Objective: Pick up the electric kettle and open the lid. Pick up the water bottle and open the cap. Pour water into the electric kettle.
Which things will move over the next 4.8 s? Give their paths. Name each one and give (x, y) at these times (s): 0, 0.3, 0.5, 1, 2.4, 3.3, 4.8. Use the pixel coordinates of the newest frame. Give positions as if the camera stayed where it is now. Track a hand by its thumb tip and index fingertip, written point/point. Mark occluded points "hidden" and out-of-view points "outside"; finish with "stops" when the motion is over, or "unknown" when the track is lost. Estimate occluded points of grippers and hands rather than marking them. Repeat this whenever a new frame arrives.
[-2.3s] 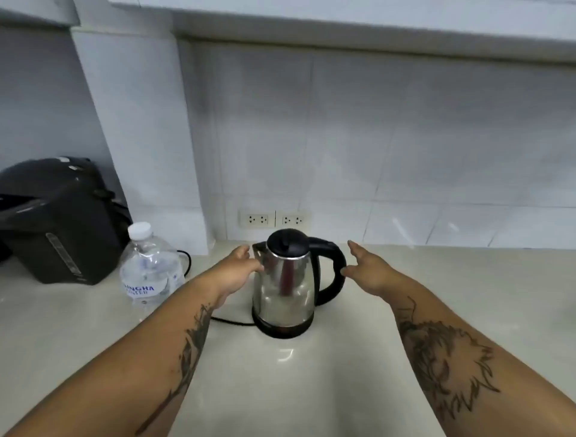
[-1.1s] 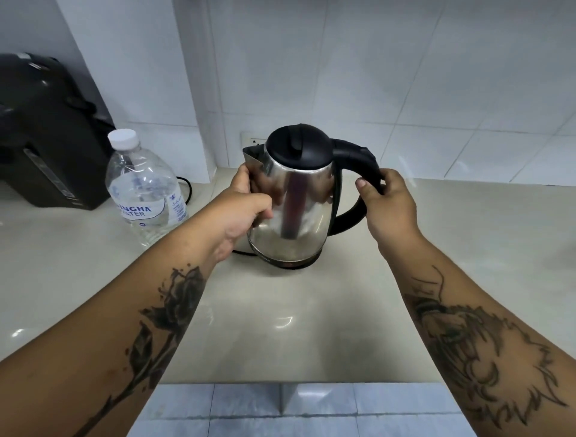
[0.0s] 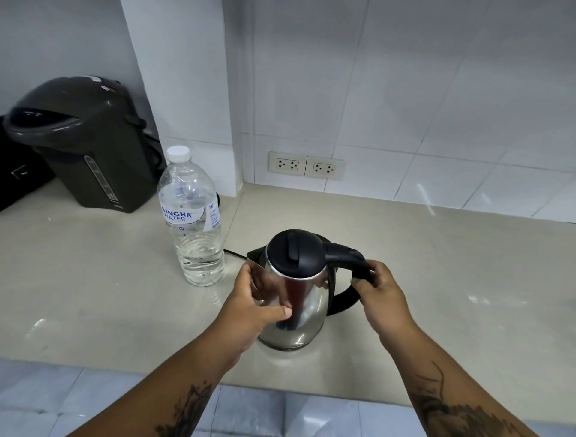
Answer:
clear Singha water bottle: (193, 223) (193, 223) (193, 223) (193, 223) (173, 216) (155, 213) (176, 278)
white bottle cap: (178, 154) (178, 154) (178, 154) (178, 154) (183, 147) hidden (411, 212)
left hand: (286, 318)/(271, 282) (298, 310)/(271, 265) (303, 307)/(269, 261) (298, 307)/(259, 259) (213, 241)/(170, 212) (167, 245)/(178, 199) (178, 298)/(178, 257)
right hand: (355, 280)/(353, 265) (294, 238)/(313, 230) (286, 243)/(313, 242) (370, 222)/(349, 241) (160, 148)/(181, 143) (178, 97)/(168, 103) (404, 214)/(400, 198)

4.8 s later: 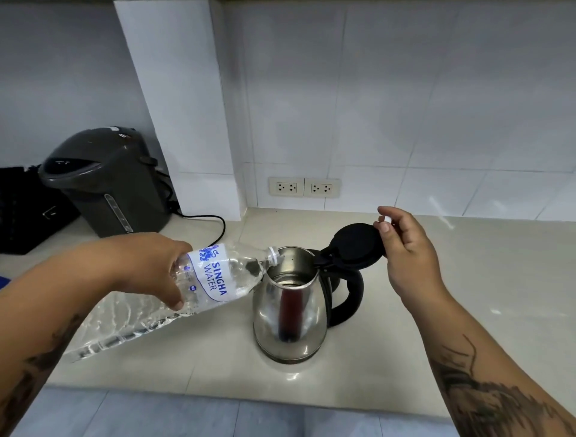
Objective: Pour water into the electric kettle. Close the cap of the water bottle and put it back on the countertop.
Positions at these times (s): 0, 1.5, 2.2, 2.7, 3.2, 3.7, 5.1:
clear Singha water bottle: (180, 290) (178, 291) (179, 288) (180, 289) (179, 288) (181, 290) (212, 270)
white bottle cap: (387, 220) (390, 220) (390, 221) (390, 221) (390, 221) (390, 221) (283, 195)
left hand: (183, 310)/(183, 275) (176, 308)/(180, 272) (176, 309)/(178, 273) (176, 307)/(180, 271) (173, 306)/(178, 269) (175, 312)/(179, 277) (206, 296)/(217, 251)
right hand: (382, 222)/(376, 207) (385, 223)/(379, 209) (386, 222)/(381, 210) (386, 222)/(380, 210) (385, 222)/(378, 210) (385, 222)/(379, 210) (280, 201)/(284, 204)

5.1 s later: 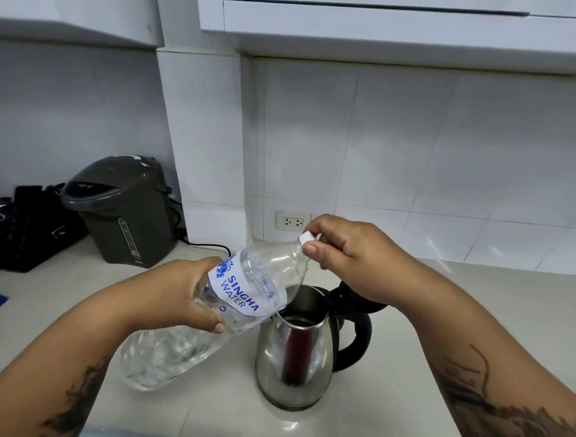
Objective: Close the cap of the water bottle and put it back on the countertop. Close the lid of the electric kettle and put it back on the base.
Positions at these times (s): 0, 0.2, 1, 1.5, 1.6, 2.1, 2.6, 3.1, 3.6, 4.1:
clear Singha water bottle: (225, 305) (227, 304) (188, 280) (183, 274) stops
white bottle cap: (307, 238) (271, 232) (183, 219) (175, 215) stops
left hand: (222, 332)/(233, 285) (231, 327)/(239, 279) (196, 285)/(189, 260) (185, 314)/(168, 323) (198, 327)/(189, 337) (259, 284)/(272, 291) (257, 298)/(275, 301) (255, 297)/(274, 304) (255, 296)/(272, 303) (247, 300)/(266, 308)
right hand: (303, 244)/(306, 246) (304, 208)/(327, 240) (192, 258)/(193, 247) (210, 231)/(230, 215) (238, 213)/(253, 198) (410, 261)/(402, 250) (368, 274)/(354, 270) (302, 279)/(303, 258) (295, 289)/(299, 272) (369, 274)/(349, 289)

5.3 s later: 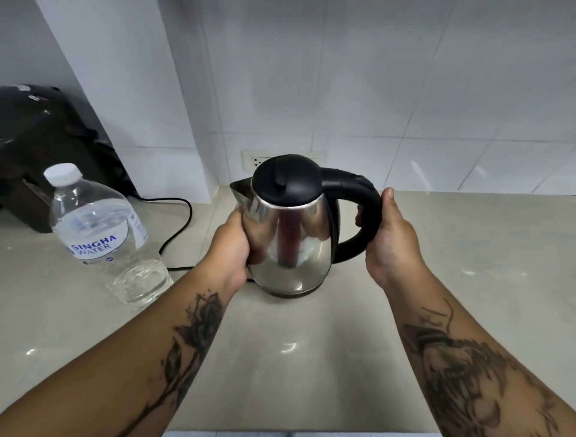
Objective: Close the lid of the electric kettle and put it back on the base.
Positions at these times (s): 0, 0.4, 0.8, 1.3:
stainless steel electric kettle: (289, 229) (296, 236) stops
left hand: (248, 207)/(261, 214) (252, 214)/(273, 221) (253, 212)/(274, 221) (252, 215)/(273, 226)
right hand: (386, 191)/(357, 204) (372, 193)/(351, 202) (366, 197)/(348, 206) (365, 202)/(359, 190)

